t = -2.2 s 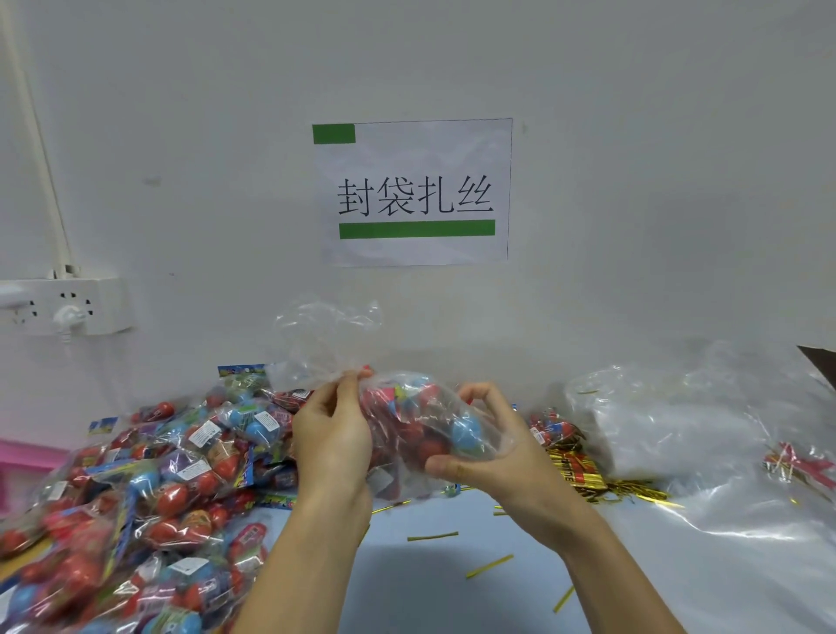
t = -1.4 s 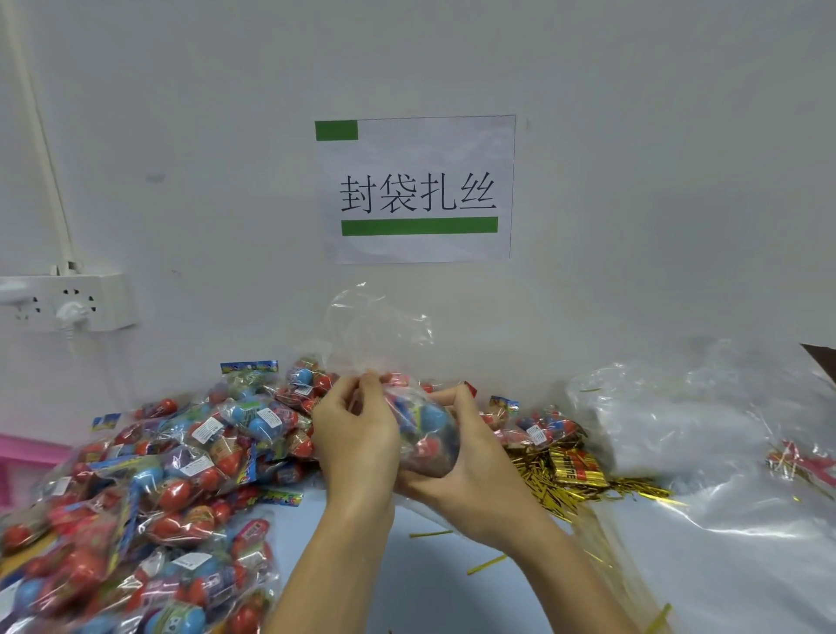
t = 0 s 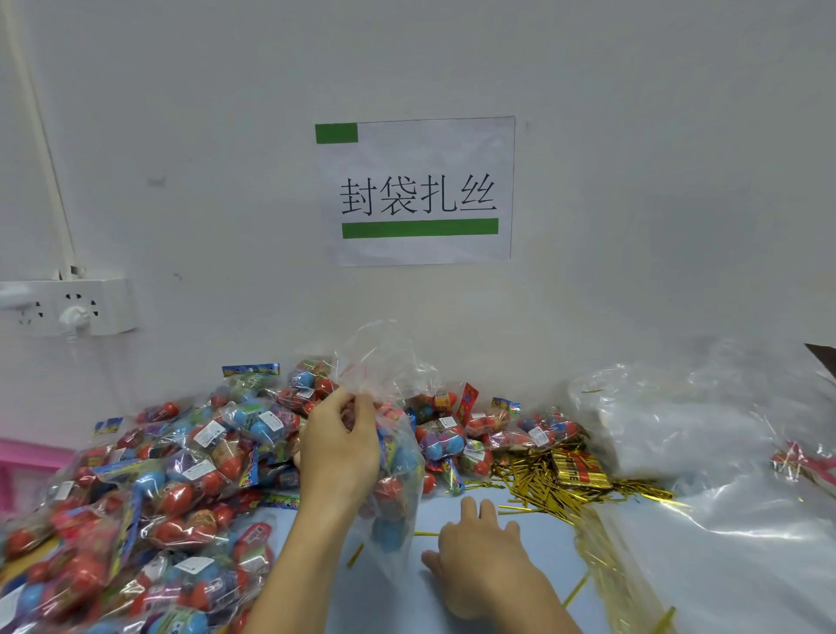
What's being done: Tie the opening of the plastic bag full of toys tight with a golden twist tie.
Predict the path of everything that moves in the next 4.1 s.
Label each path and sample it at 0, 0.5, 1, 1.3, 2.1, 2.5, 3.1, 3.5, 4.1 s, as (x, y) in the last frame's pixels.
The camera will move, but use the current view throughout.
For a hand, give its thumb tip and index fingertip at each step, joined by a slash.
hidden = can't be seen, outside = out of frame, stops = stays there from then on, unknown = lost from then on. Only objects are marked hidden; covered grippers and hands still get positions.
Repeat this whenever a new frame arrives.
clear plastic bag filled with toys: (389, 464) (387, 462) (426, 481) (448, 498) (450, 507) (449, 513) (467, 524) stops
golden twist tie: (428, 533) (454, 508) (464, 404) (462, 409) (456, 421) (453, 428) (441, 431) (444, 425) (447, 415)
left hand: (360, 388)/(374, 413) (359, 386)/(378, 407) (403, 392)/(417, 419) (435, 404)/(417, 443) (444, 405)/(453, 415) (434, 408)/(444, 428) (464, 410)/(479, 406) (470, 410)/(476, 395) (459, 401)/(459, 414)
right hand: (428, 548)/(450, 536) (469, 510)/(473, 518) (481, 409)/(479, 424) (468, 416)/(493, 447) (452, 423)/(445, 432) (474, 420)/(440, 421) (472, 439)/(463, 436) (464, 428)/(453, 424) (455, 410)/(444, 430)

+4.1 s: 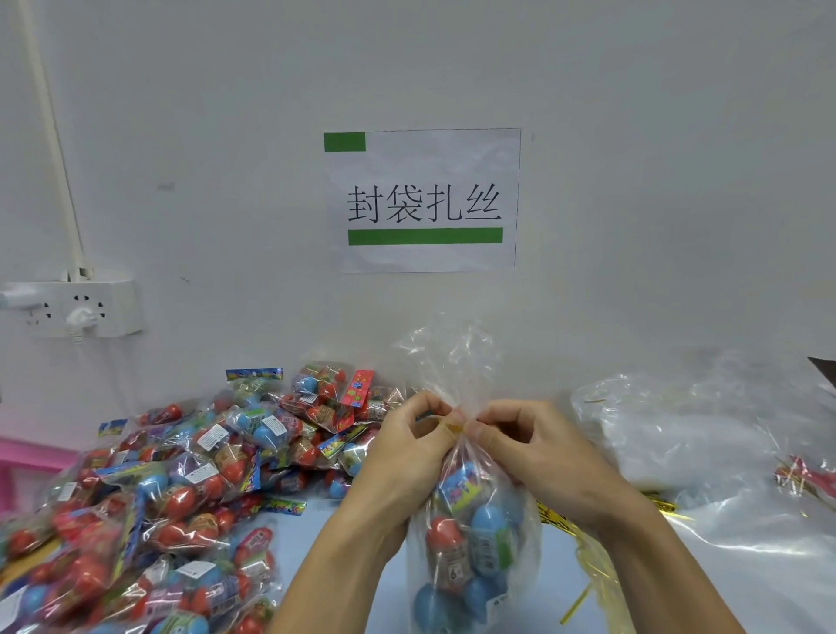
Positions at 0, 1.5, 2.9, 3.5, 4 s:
clear plastic bag filled with toys: (470, 529) (496, 502) (481, 514) (484, 500) (481, 501)
golden twist tie: (456, 425) (479, 398) hidden hidden hidden
left hand: (464, 410)/(463, 422) (459, 392)/(482, 411) (468, 410)/(473, 430) (469, 389)/(471, 405) (448, 411)/(449, 441)
right hand: (459, 419)/(448, 438) (485, 399)/(465, 423) (468, 414)/(471, 437) (473, 396)/(478, 418) (460, 403)/(466, 421)

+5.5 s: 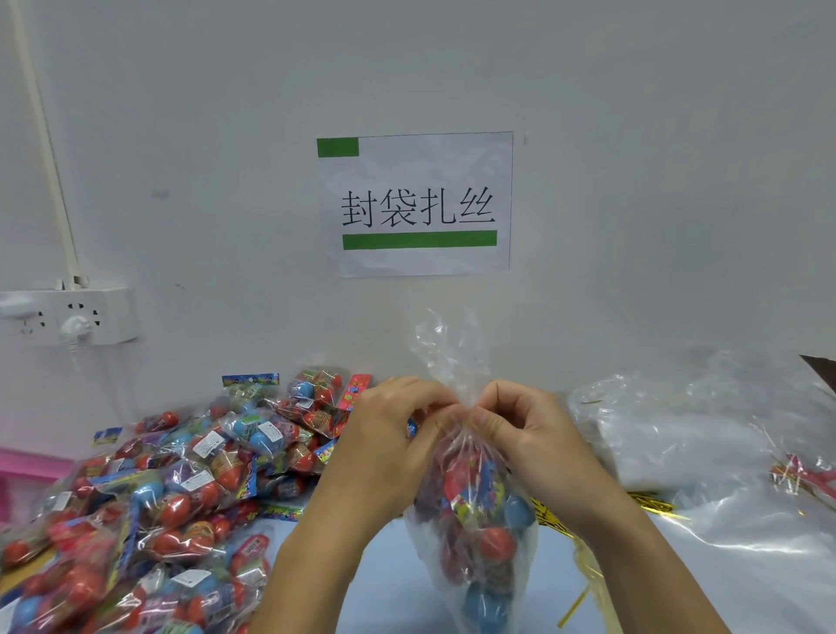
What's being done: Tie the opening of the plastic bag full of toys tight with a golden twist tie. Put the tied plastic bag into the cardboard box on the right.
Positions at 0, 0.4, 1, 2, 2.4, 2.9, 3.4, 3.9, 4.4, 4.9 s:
clear plastic bag filled with toys: (478, 510) (483, 506) (495, 501) (499, 451) (476, 427) (546, 461) (831, 417) outside hidden hidden
golden twist tie: hidden (465, 409) (483, 394) (533, 363) (517, 358) hidden hidden hidden hidden hidden
left hand: (458, 402)/(461, 412) (456, 415)/(463, 419) (470, 412)/(485, 419) (449, 388)/(507, 436) (443, 370)/(466, 376) (556, 424)/(498, 372) (549, 564)/(546, 537) (570, 578)/(575, 565) (480, 568)/(516, 563) (519, 610)/(551, 610)
right hand: (457, 402)/(465, 428) (462, 405)/(466, 426) (481, 385)/(478, 408) (543, 359)/(532, 383) (521, 364)/(510, 376) (583, 438)/(551, 434) outside outside (678, 585)/(648, 532) (579, 611)/(586, 542)

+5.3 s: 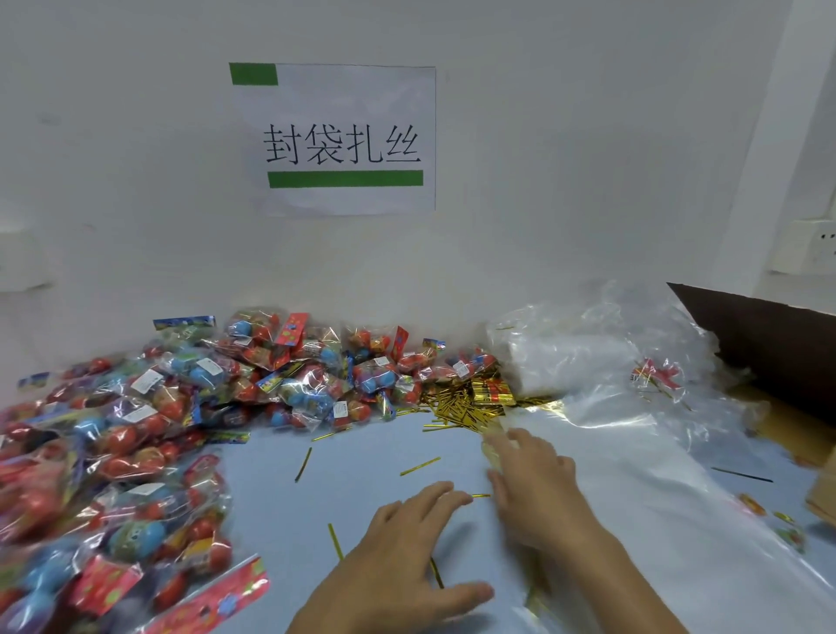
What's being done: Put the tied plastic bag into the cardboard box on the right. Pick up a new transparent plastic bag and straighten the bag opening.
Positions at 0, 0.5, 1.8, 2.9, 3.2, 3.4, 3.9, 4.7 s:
empty transparent plastic bag: (660, 523) (635, 512) (365, 500) (398, 490) (397, 500) (387, 479) (354, 474) (388, 481)
left hand: (490, 588)/(477, 491) (354, 468)/(317, 445) (338, 479)/(345, 437) (358, 483)/(357, 484) (351, 466)/(350, 475) (342, 461)/(340, 464) (318, 443)/(315, 449) (399, 481)/(380, 489)
right hand: (489, 466)/(483, 429) (534, 463)/(576, 441) (392, 517)/(376, 483) (477, 469)/(446, 453) (462, 505)/(426, 442) (457, 474)/(422, 425) (426, 494)/(419, 513) (392, 478)/(387, 485)

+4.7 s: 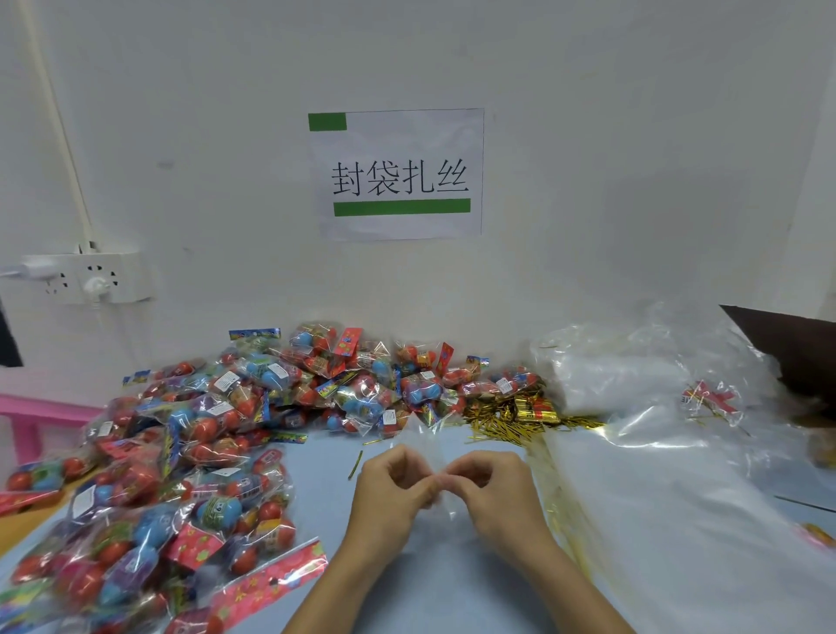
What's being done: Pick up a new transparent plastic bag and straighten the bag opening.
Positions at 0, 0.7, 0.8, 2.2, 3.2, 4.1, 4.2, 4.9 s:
empty transparent plastic bag: (438, 477) (441, 470) (443, 475) (443, 479) (443, 484) (442, 482) (441, 484) (499, 468)
left hand: (447, 479)/(430, 485) (421, 464)/(415, 460) (431, 469)/(426, 463) (406, 469)/(406, 430) (406, 484)/(414, 463) (378, 476)/(387, 443) (396, 465)/(397, 436) (423, 466)/(418, 443)
right hand: (441, 477)/(437, 482) (449, 468)/(467, 426) (442, 473)/(459, 440) (486, 472)/(491, 436) (459, 482)/(463, 444) (500, 479)/(482, 443) (482, 478)/(475, 438) (527, 458)/(541, 416)

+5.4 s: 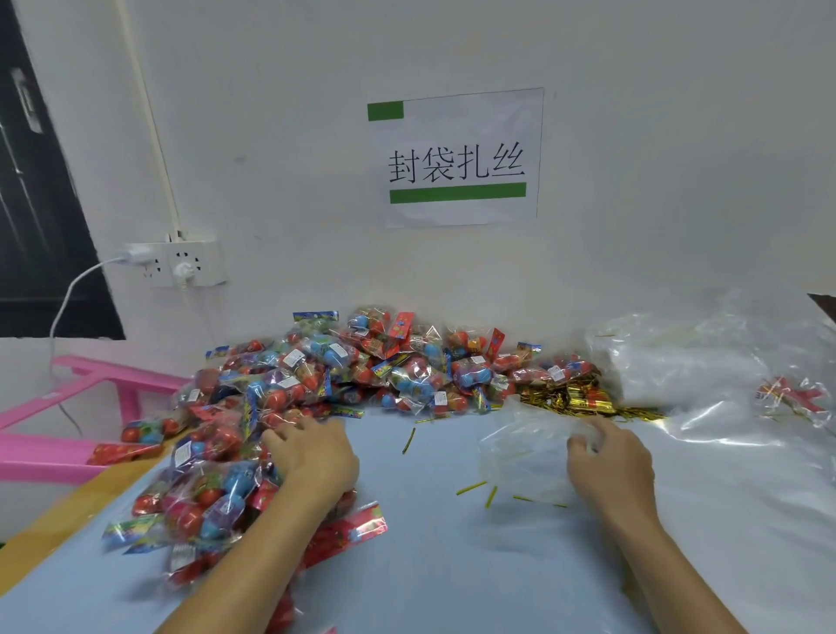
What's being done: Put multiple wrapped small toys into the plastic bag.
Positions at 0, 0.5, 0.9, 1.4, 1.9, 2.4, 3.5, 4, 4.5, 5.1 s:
empty transparent plastic bag: (533, 455) (530, 447) (532, 434) (521, 428) (521, 425) (523, 427) (587, 429) stops
packet of blue and red toy eggs with red header: hidden (310, 447) (407, 454) (427, 455) (427, 455) (427, 455) (427, 455) (427, 455) (426, 456) (477, 434)
packet of mostly red toy eggs with red header: (340, 519) (340, 519) (340, 519) (353, 516) (302, 509) (348, 420) (430, 380) (502, 437) (514, 431) (505, 447)
left hand: (340, 447)/(326, 428) (382, 405)/(378, 402) (469, 462)/(473, 442) (374, 465)/(351, 439) (352, 456)/(364, 431) (333, 430)/(342, 373) (412, 408)/(396, 421) (449, 448)/(451, 437) (394, 453)/(382, 464) (470, 438)/(468, 412)
right hand: (578, 437)/(582, 416) (576, 437)/(579, 424) (579, 435)/(580, 431) (571, 433)/(572, 434) (570, 432)/(570, 436) (576, 431)/(572, 442) (522, 426)/(506, 408) (515, 438)/(513, 432) (527, 431)/(528, 428) (499, 440)/(485, 434)

